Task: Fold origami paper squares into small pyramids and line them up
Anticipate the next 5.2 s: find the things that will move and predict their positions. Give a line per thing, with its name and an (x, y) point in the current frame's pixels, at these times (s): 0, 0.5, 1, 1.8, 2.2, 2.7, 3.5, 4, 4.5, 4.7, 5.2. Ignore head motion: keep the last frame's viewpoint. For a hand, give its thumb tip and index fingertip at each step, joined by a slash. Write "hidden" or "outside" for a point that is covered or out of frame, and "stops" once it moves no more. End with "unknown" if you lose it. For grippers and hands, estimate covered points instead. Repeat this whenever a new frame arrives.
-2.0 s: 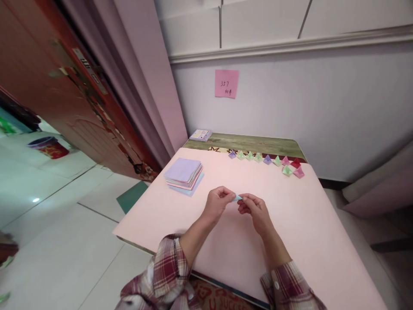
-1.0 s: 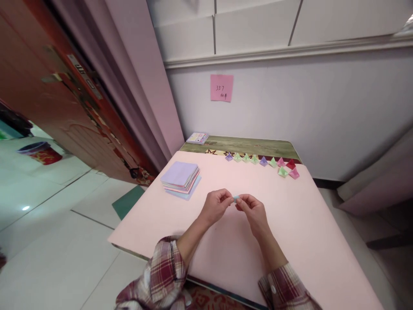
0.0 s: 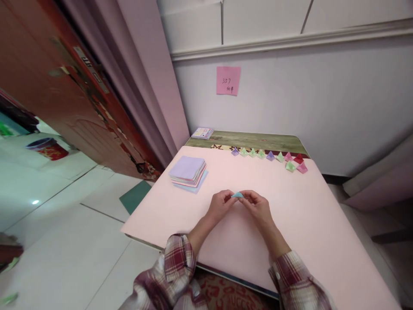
light blue origami pyramid: (238, 195) (237, 202) stops
left hand: (237, 199)/(236, 201) (229, 201)/(231, 196) (236, 201)/(239, 200) (229, 200)/(236, 200) (228, 202)/(235, 203) (227, 202)/(234, 204) (229, 204)/(233, 205) (233, 204)/(233, 203) stops
right hand: (241, 199)/(240, 195) (245, 203)/(245, 197) (242, 199)/(241, 199) (248, 203)/(242, 199) (248, 206)/(241, 202) (241, 202)/(243, 205) (237, 202)/(239, 203) (239, 204)/(239, 204) (241, 203)/(238, 207) (240, 203)/(239, 204) (246, 207)/(241, 207)

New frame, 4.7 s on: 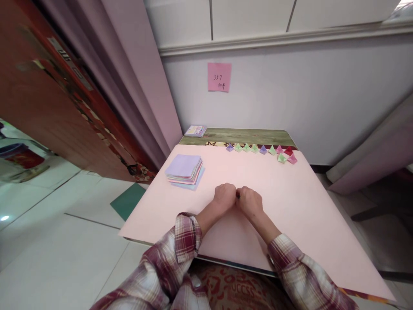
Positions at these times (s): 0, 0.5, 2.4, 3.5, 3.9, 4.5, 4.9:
light blue origami pyramid: (237, 195) (236, 195) (272, 158) stops
left hand: (232, 195)/(232, 196) (232, 197)/(233, 198) (223, 188)/(224, 190) (224, 190)/(226, 189) (185, 176)/(188, 168) (184, 174)/(184, 177) (183, 168)/(179, 174)

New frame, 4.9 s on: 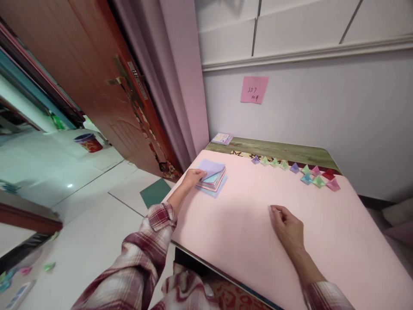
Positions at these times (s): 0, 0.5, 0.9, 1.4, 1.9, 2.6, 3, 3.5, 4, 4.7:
lavender origami paper: (210, 169) (251, 194) (260, 201) (256, 200) (251, 200) (266, 187) (261, 154) (274, 167) (282, 166) (281, 163)
left hand: (209, 173)/(205, 177) (246, 206)/(254, 208) (245, 214)/(254, 211) (241, 201)/(240, 189) (238, 201)/(241, 191) (268, 193)/(269, 195) (262, 154)/(259, 154) (276, 166)/(273, 167) (285, 169)/(280, 166) (294, 172)/(284, 163)
right hand: (274, 209)/(273, 210) (274, 211)/(287, 195) (276, 213)/(272, 199) (271, 205)/(274, 199) (260, 204)/(269, 198) (274, 191)/(275, 191) (295, 172)/(306, 160) (292, 179)/(286, 174) (299, 182)/(301, 179) (298, 172)/(298, 168)

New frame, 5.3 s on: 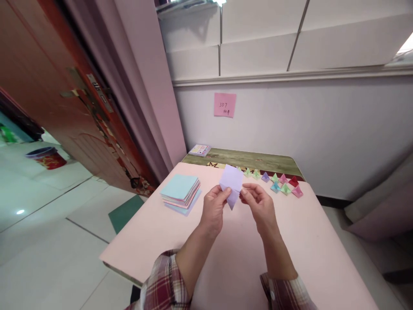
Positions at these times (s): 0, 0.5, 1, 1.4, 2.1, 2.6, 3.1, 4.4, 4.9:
lavender origami paper: (232, 184) (240, 197) (242, 192) (238, 198) (234, 199) (239, 214) (225, 228) (230, 217) (233, 218)
left hand: (234, 189)/(233, 187) (237, 200)/(235, 199) (238, 195)/(238, 194) (239, 199)/(235, 187) (230, 198)/(228, 201) (233, 211)/(233, 210) (228, 214)/(226, 213) (227, 217)/(229, 215) (231, 219)/(231, 210)
right hand: (242, 191)/(244, 187) (252, 188)/(249, 180) (243, 197)/(248, 181) (245, 197)/(245, 195) (241, 204)/(239, 201) (237, 214)/(238, 217) (221, 227)/(228, 231) (234, 216)/(231, 216) (239, 218)/(237, 217)

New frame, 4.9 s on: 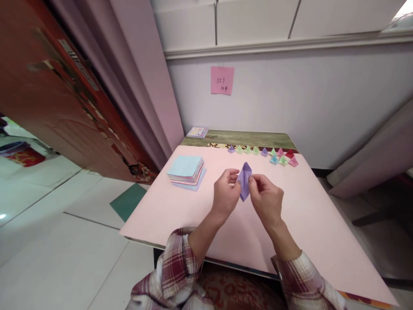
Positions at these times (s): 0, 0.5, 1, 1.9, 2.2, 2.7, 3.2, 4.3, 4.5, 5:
lavender origami paper: (245, 181) (243, 175) (248, 181) (244, 181) (247, 182) (252, 176) (255, 178) stops
left hand: (242, 182)/(241, 175) (240, 179)/(239, 177) (241, 184)/(241, 177) (243, 176)/(241, 177) (247, 177)/(244, 177) (251, 180)/(250, 171) (258, 186)/(252, 173) (260, 188)/(254, 176) stops
right hand: (250, 179)/(247, 180) (249, 184)/(247, 177) (256, 183)/(252, 173) (257, 182)/(250, 173) (252, 178)/(252, 180) (260, 182)/(257, 173) (262, 180)/(259, 175) (264, 180)/(259, 178) (262, 182)/(259, 177) (264, 179)/(260, 177)

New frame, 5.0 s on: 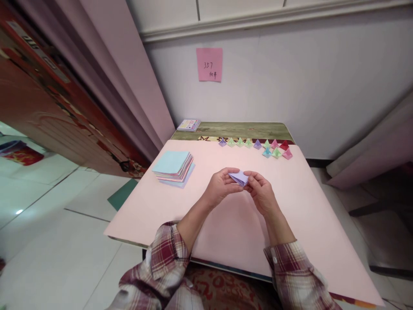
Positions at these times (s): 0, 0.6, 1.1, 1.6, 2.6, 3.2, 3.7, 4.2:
lavender origami paper: (239, 178) (241, 178) (241, 182) (240, 181) (217, 181) (219, 183) (222, 179) (224, 184)
left hand: (245, 190)/(239, 172) (244, 183)/(241, 173) (242, 178)/(240, 179) (242, 177)/(238, 175) (211, 175)/(211, 176) (216, 179)/(211, 175) (221, 179)/(219, 175) (222, 182)/(220, 182)
right hand: (249, 178)/(246, 175) (247, 180)/(246, 174) (248, 180)/(248, 180) (244, 177)/(242, 176) (222, 185)/(223, 183) (234, 173)/(227, 177) (227, 181)/(231, 182) (228, 177)/(230, 182)

